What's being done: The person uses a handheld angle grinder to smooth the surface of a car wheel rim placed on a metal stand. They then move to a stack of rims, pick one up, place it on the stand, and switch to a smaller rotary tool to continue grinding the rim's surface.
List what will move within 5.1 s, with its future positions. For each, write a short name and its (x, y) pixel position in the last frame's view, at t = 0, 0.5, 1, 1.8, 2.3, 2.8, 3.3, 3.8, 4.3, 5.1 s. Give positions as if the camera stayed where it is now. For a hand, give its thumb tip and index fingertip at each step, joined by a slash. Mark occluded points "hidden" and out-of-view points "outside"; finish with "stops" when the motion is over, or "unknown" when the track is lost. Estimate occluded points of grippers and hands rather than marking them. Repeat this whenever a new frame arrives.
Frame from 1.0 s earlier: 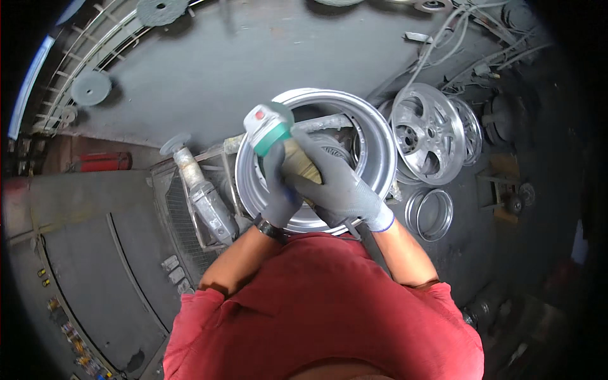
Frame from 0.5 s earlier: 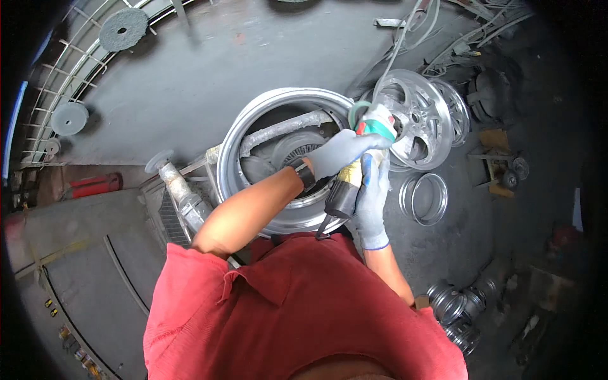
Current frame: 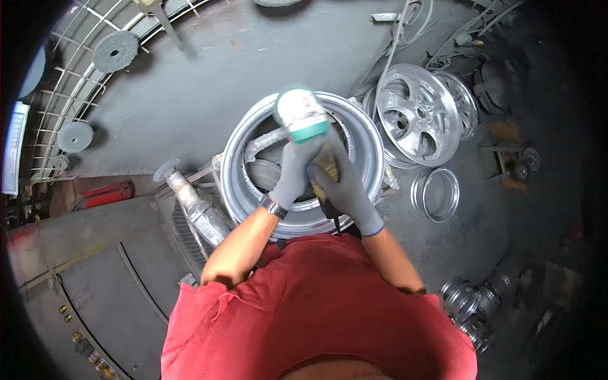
green and yellow angle grinder: (312, 142) (288, 152) (355, 157) (346, 154) (312, 148) (335, 149) (339, 148) (297, 148) (349, 152) (348, 152)
left hand: (315, 143)/(324, 136) (295, 152)/(298, 139) (366, 155)/(370, 150) (350, 161)/(355, 146) (321, 152)/(325, 137) (344, 148)/(351, 137) (348, 149)/(356, 138) (308, 154)/(310, 137) (352, 160)/(356, 147) (349, 153)/(356, 143)
right hand: (313, 171)/(329, 131) (295, 178)/(309, 133) (346, 168)/(356, 153) (332, 173)/(353, 147) (311, 175)/(326, 138) (331, 167)/(341, 142) (333, 170)/(353, 141) (301, 175)/(314, 132) (333, 172)/(354, 149) (335, 169)/(353, 144)

